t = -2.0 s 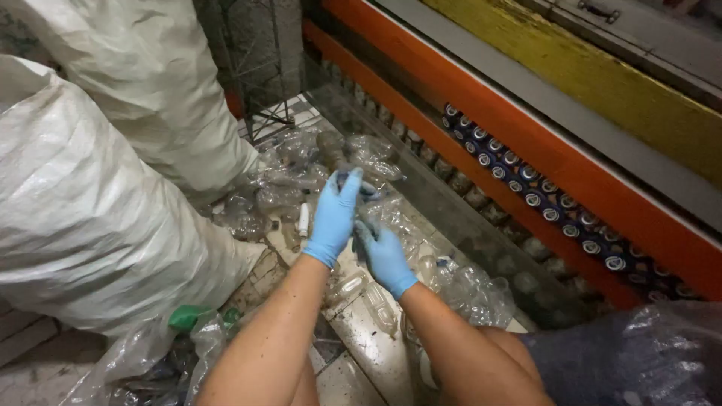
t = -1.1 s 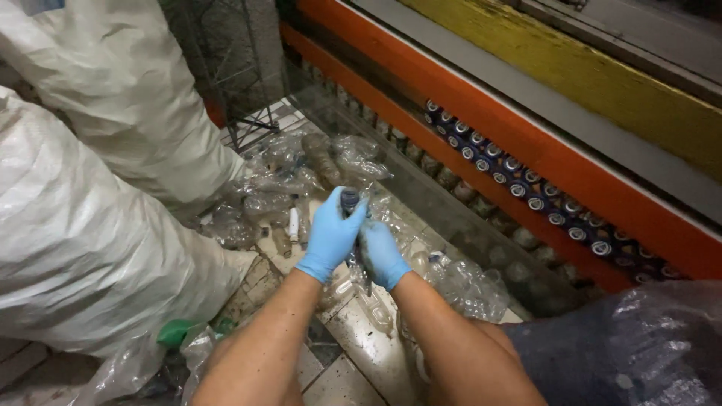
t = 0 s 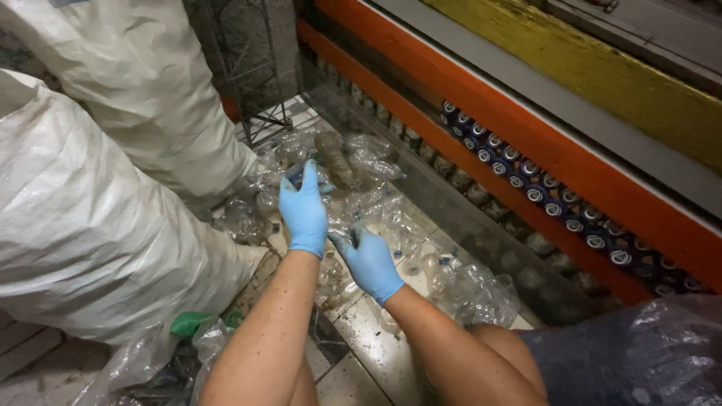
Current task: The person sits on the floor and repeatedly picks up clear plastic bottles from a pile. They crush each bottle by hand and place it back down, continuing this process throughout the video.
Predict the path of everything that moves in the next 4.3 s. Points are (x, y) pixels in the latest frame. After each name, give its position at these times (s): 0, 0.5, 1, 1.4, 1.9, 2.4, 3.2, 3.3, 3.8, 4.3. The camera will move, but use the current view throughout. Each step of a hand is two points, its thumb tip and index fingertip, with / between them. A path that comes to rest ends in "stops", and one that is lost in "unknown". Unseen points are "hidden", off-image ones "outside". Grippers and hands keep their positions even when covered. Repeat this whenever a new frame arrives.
clear plastic bottle with blue cap: (320, 209) (330, 216) (350, 210) (354, 212) (375, 221) (402, 235) (406, 220) (404, 214) (383, 228) (382, 219)
left hand: (312, 161)/(308, 166) (333, 171)/(330, 179) (346, 173)/(342, 183) (349, 178)/(346, 187) (396, 215)/(386, 211) (422, 258)/(419, 208) (401, 244)/(401, 206) (403, 227)/(399, 201) (382, 208)/(387, 207) (377, 197)/(378, 203)
right hand: (336, 238)/(346, 240) (335, 259)/(340, 261) (349, 232)/(349, 233) (352, 230)/(346, 227) (372, 225)/(367, 214) (372, 233)/(375, 204) (417, 188)/(389, 199) (411, 194)/(396, 196) (392, 206)/(385, 219) (393, 203)/(389, 212)

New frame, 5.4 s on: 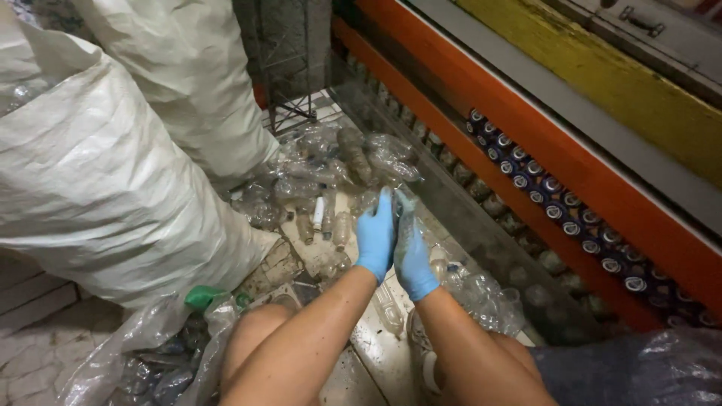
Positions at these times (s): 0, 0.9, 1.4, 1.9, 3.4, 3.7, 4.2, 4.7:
clear plastic bottle with blue cap: (395, 217) (189, 248) (174, 340) hidden hidden hidden hidden hidden
clear plastic bottle with blue cap: (297, 188) (297, 188) (297, 188) (297, 188) (291, 198) (309, 205) (379, 187) (394, 186)
left hand: (394, 189)/(397, 208) (216, 241)/(204, 235) (184, 331)/(175, 324) (231, 239)/(227, 236) (291, 214)/(279, 220) (299, 201)/(292, 208) (370, 225)/(365, 222) (390, 215)/(389, 224)
right hand: (419, 194)/(398, 189) (398, 226)/(401, 224) (386, 251)/(390, 251) (381, 237)/(383, 242) (401, 194)/(388, 188) (382, 181)/(366, 184) (369, 215)/(372, 212) (395, 214)/(392, 215)

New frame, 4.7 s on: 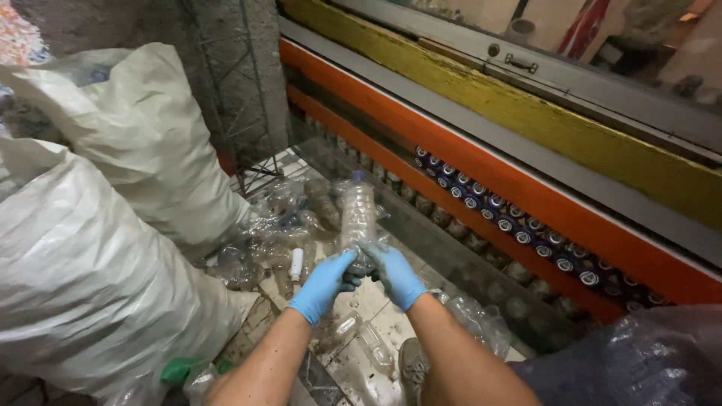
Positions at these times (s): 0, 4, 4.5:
clear plastic bottle with blue cap: (358, 222) (343, 264) (350, 286)
right hand: (363, 247)/(362, 250) (366, 261)/(363, 246) (377, 245)/(377, 229)

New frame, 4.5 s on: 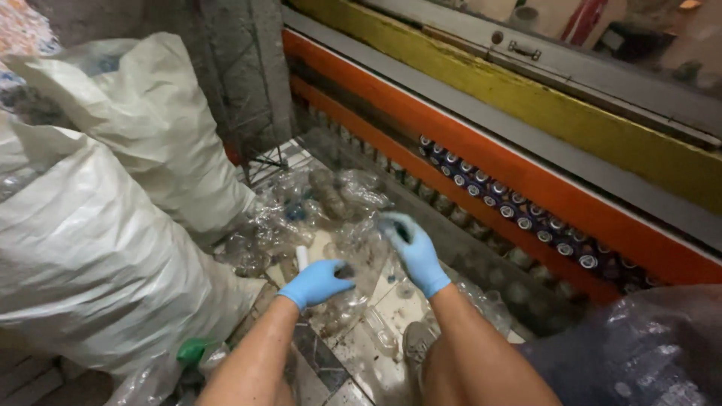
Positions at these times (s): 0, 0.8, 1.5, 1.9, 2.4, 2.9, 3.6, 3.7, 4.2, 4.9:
clear plastic bottle with blue cap: (357, 274) (369, 237) (352, 222) (365, 223) (359, 211) (335, 231) (330, 232) (336, 227) (341, 239) (358, 248)
left hand: (353, 285)/(348, 273) (374, 264)/(376, 271) (351, 236)/(362, 255) (368, 239)/(371, 255) (357, 238)/(357, 252) (322, 221)/(335, 216) (332, 221)/(327, 233) (337, 223)/(336, 233) (340, 222)/(339, 221) (360, 224)/(356, 222)
right hand: (383, 235)/(382, 220) (378, 222)/(382, 234) (347, 249)/(351, 241) (364, 234)/(370, 230) (362, 233)/(357, 242) (349, 248)/(349, 264) (340, 253)/(341, 262) (339, 246)/(343, 254) (347, 248)/(352, 254) (359, 231)/(359, 242)

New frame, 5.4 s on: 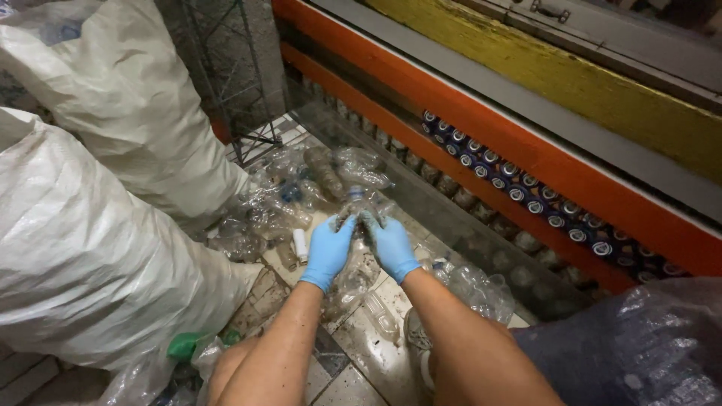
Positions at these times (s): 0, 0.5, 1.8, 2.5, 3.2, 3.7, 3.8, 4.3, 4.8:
clear plastic bottle with blue cap: (355, 250) (351, 254) (331, 207) (324, 221) (335, 231) (323, 244) (326, 242) (323, 267) (335, 255)
left hand: (355, 216)/(354, 215) (346, 212)/(344, 214) (320, 191)/(333, 189) (316, 200)/(323, 217) (314, 190)/(323, 192) (306, 192)/(316, 222) (302, 185)/(314, 218) (330, 210)/(327, 233) (343, 223)/(340, 228)
right hand: (360, 212)/(362, 228) (355, 218)/(355, 232) (333, 232)/(341, 257) (345, 230)/(331, 244) (326, 255)/(334, 263) (322, 275)/(330, 278) (319, 274)/(329, 276) (324, 296)/(332, 295) (332, 287)/(338, 285)

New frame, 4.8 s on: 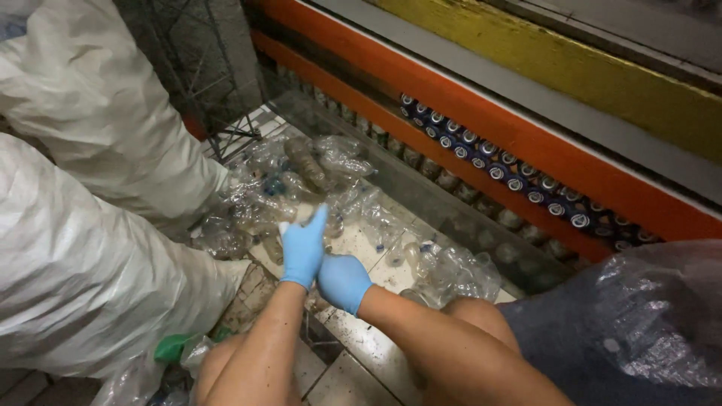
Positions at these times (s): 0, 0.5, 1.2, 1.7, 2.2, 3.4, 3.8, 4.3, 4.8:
clear plastic bottle with blue cap: (317, 246) (318, 230) (316, 235) (305, 219) (317, 215) (341, 218) (344, 206) (357, 212) (337, 229)
left hand: (323, 213)/(320, 218) (312, 190)/(315, 197) (310, 188)/(319, 212) (288, 210)/(282, 195) (321, 192)/(314, 189) (352, 229)/(345, 198) (356, 221)/(331, 185) (368, 239)/(352, 199) (328, 212)/(328, 210)
right hand: (317, 278)/(323, 275) (311, 261)/(312, 260) (306, 261)/(308, 258) (322, 241)/(329, 226) (318, 226)/(317, 230) (333, 216)/(325, 219) (334, 229)/(330, 199) (365, 192)/(350, 197) (334, 209)/(333, 221)

